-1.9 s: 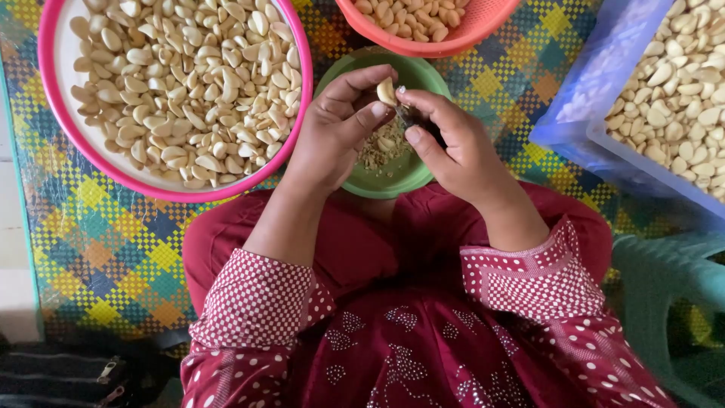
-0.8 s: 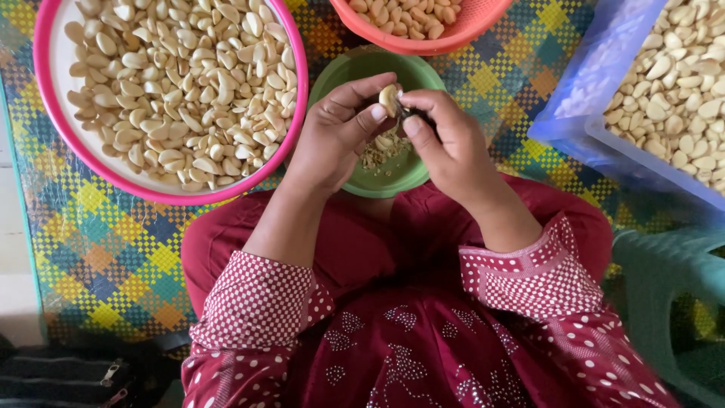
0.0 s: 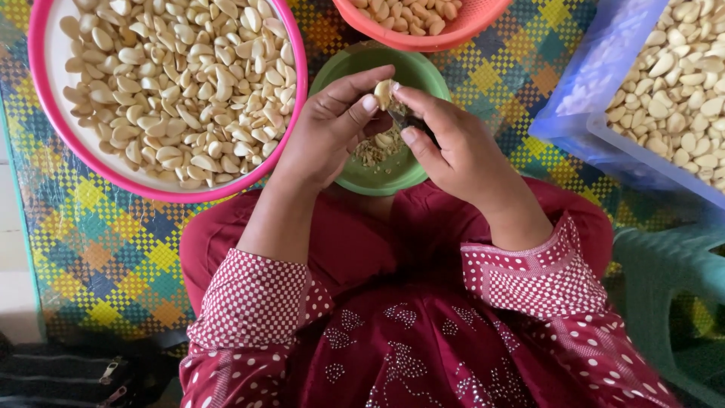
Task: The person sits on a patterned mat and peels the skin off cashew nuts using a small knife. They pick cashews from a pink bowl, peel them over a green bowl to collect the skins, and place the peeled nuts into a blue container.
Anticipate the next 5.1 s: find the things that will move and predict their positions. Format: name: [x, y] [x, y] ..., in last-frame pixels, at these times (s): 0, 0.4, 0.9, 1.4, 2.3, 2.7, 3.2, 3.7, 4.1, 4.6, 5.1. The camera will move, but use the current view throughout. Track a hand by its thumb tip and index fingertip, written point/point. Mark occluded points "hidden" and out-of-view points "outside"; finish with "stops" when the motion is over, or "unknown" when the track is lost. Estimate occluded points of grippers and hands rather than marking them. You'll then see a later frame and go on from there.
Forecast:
small dark-handled knife: [406, 117] [401, 119] [400, 117] [408, 110] [407, 107] [411, 107] [418, 101] [415, 106] [413, 116] [410, 116] [402, 125]
pale cashew nut: [384, 93] [383, 97] [384, 101] [388, 100] [388, 93] [391, 98] [399, 96] [370, 81] [375, 87] [387, 95] [386, 98]
left hand: [375, 101]/[388, 71] [375, 101]/[389, 77] [378, 104]/[393, 81] [382, 109]/[390, 80] [381, 109]/[385, 75] [384, 113]/[390, 80] [392, 111]/[396, 83] [366, 88]/[370, 60] [371, 95]/[374, 64] [384, 103]/[390, 83] [380, 100]/[387, 76]
right hand: [406, 133]/[399, 91] [407, 134]/[397, 93] [406, 133]/[397, 97] [408, 126]/[403, 88] [410, 124]/[404, 80] [413, 120]/[407, 87] [421, 110]/[416, 83] [418, 114]/[404, 95] [415, 126]/[405, 90] [416, 124]/[402, 97] [407, 137]/[400, 92]

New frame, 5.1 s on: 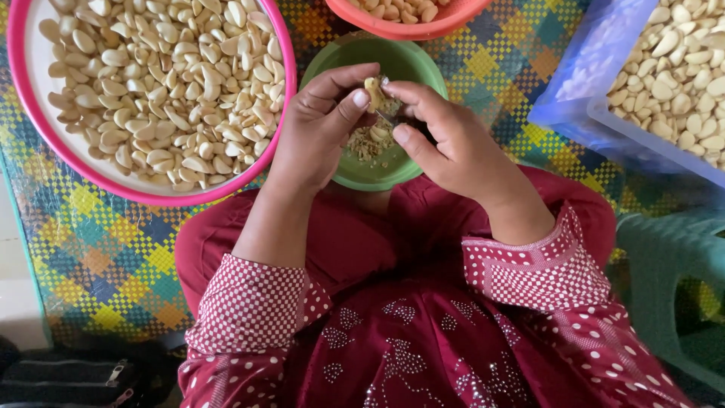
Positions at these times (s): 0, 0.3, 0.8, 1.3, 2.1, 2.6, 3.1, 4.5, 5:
small dark-handled knife: [391, 120] [390, 123] [399, 109] [400, 108] [420, 96] [399, 118] [407, 109] [395, 113] [395, 114]
left hand: [367, 95]/[373, 69] [369, 98]/[376, 73] [376, 118]/[379, 70] [375, 113]/[381, 72] [367, 107]/[363, 51] [371, 111]/[387, 76] [369, 109]/[387, 79] [376, 109]/[389, 79] [376, 114]/[387, 85]
right hand: [396, 133]/[388, 86] [398, 136]/[388, 89] [403, 123]/[392, 88] [403, 119]/[394, 90] [422, 100]/[404, 78] [403, 132]/[387, 95] [415, 115]/[394, 95] [400, 125]/[388, 83] [398, 128]/[391, 91]

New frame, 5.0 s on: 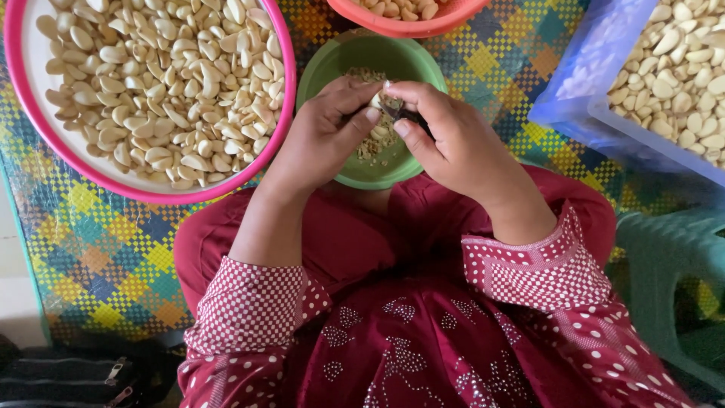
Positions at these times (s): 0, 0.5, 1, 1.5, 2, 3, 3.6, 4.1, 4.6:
small dark-handled knife: [395, 112] [396, 110] [396, 104] [402, 103] [398, 102] [411, 99] [452, 84] [454, 78] [421, 87]
pale cashew nut: hidden hidden hidden hidden hidden hidden hidden [389, 108] [362, 83]
left hand: [376, 112]/[387, 83] [377, 110]/[386, 81] [380, 110]/[389, 83] [376, 109]/[382, 76] [381, 113]/[387, 89] outside [376, 137]/[374, 126] [377, 126]/[384, 89] [352, 96]/[358, 51]
right hand: [398, 127]/[391, 89] [399, 122]/[391, 90] [397, 115]/[391, 89] [399, 116]/[386, 84] [396, 112]/[392, 88] [413, 112]/[411, 83] [464, 93]/[451, 70] [467, 88]/[453, 72] [419, 89]/[403, 71]

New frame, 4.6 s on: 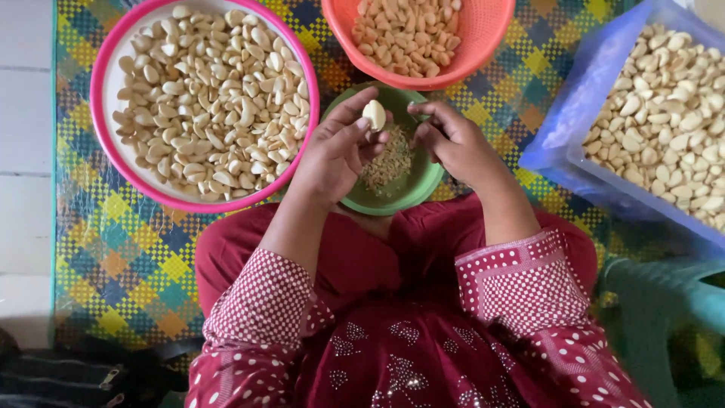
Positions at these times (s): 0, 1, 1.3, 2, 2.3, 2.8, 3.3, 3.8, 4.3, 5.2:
small dark-handled knife: [421, 122] [392, 141] [389, 143] [396, 138] [405, 130] [414, 120] [402, 132] [398, 130] [457, 127] [400, 132]
pale cashew nut: hidden hidden hidden [288, 93] [344, 101] [363, 97] hidden hidden hidden hidden
pale cashew nut: hidden hidden hidden hidden hidden hidden hidden [266, 79] [346, 103] [388, 118]
left hand: [365, 124]/[372, 92] [245, 113]/[247, 98] [254, 112]/[251, 102] [283, 94]/[282, 74] [336, 111]/[342, 82] [355, 101]/[363, 82] [221, 102]/[246, 70] [269, 82]/[269, 71] [335, 111]/[340, 88] [392, 132]/[387, 102]
right hand: [420, 124]/[408, 109] [393, 149]/[386, 133] [389, 158]/[384, 139] [392, 146]/[382, 130] [403, 134]/[395, 125] [411, 125]/[401, 109] [399, 139]/[393, 118] [399, 138]/[390, 131] [454, 93]/[440, 87] [403, 139]/[394, 109]

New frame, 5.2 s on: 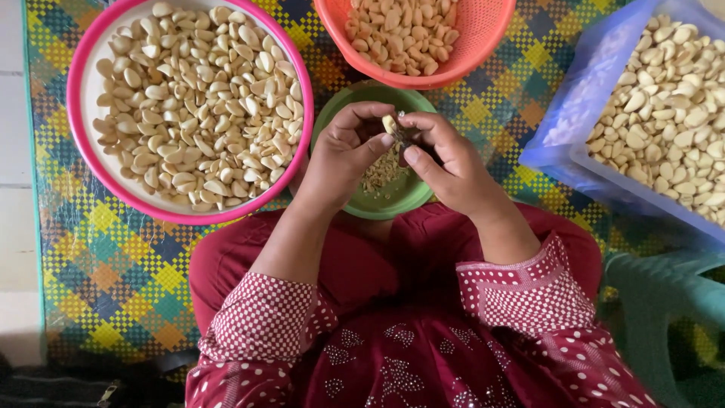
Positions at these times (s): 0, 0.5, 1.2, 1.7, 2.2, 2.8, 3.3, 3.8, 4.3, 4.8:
small dark-handled knife: [404, 142] [407, 135] [431, 140] [408, 139] [408, 139] [407, 140] [405, 136] [405, 134] [412, 139] [406, 145]
pale cashew nut: [390, 125] [387, 121] [379, 111] [391, 122] stops
left hand: [395, 139]/[389, 108] [392, 133]/[384, 109] [373, 120]/[378, 91] [391, 133]/[389, 108] [391, 134]/[388, 107] [389, 132]/[387, 107] [394, 131]/[392, 106] [392, 134]/[390, 111] [384, 129]/[388, 107] [382, 129]/[383, 107]
right hand: [407, 149]/[397, 117] [411, 142]/[396, 118] [431, 131]/[414, 115] [411, 145]/[402, 106] [410, 145]/[399, 112] [407, 146]/[397, 115] [408, 144]/[402, 116] [411, 140]/[397, 117] [420, 139]/[411, 113] [408, 148]/[396, 118]

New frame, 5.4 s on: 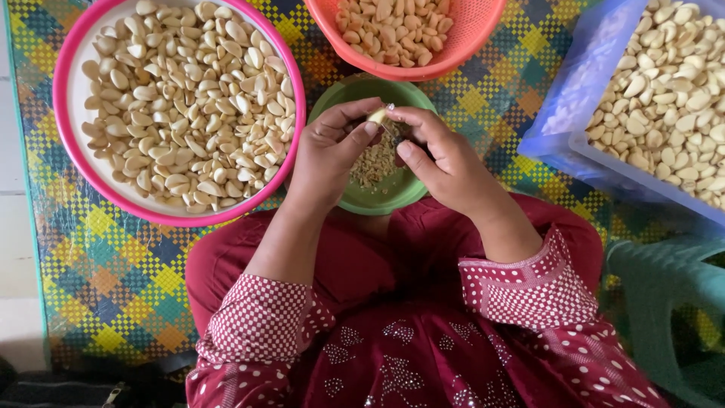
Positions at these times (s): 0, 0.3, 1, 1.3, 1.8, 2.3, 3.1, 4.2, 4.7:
small dark-handled knife: [399, 141] [399, 139] [399, 135] [402, 139] [399, 149] [397, 149] [401, 132] [421, 142] [406, 142]
pale cashew nut: [377, 116] [378, 116] [379, 119] [379, 120] [374, 130] [374, 135] [384, 120] stops
left hand: [374, 125]/[373, 100] [375, 124]/[374, 101] [373, 123]/[376, 108] [372, 124]/[378, 109] [366, 115]/[382, 112] [369, 117]/[385, 115] [387, 131]/[389, 104] [369, 121]/[383, 100] [385, 132]/[371, 81]
right hand: [400, 143]/[385, 114] [401, 145]/[386, 116] [404, 142]/[389, 110] [403, 145]/[387, 111] [405, 149]/[386, 121] [401, 152]/[382, 122] [406, 142]/[392, 113] [418, 130]/[402, 103] [407, 143]/[391, 117]

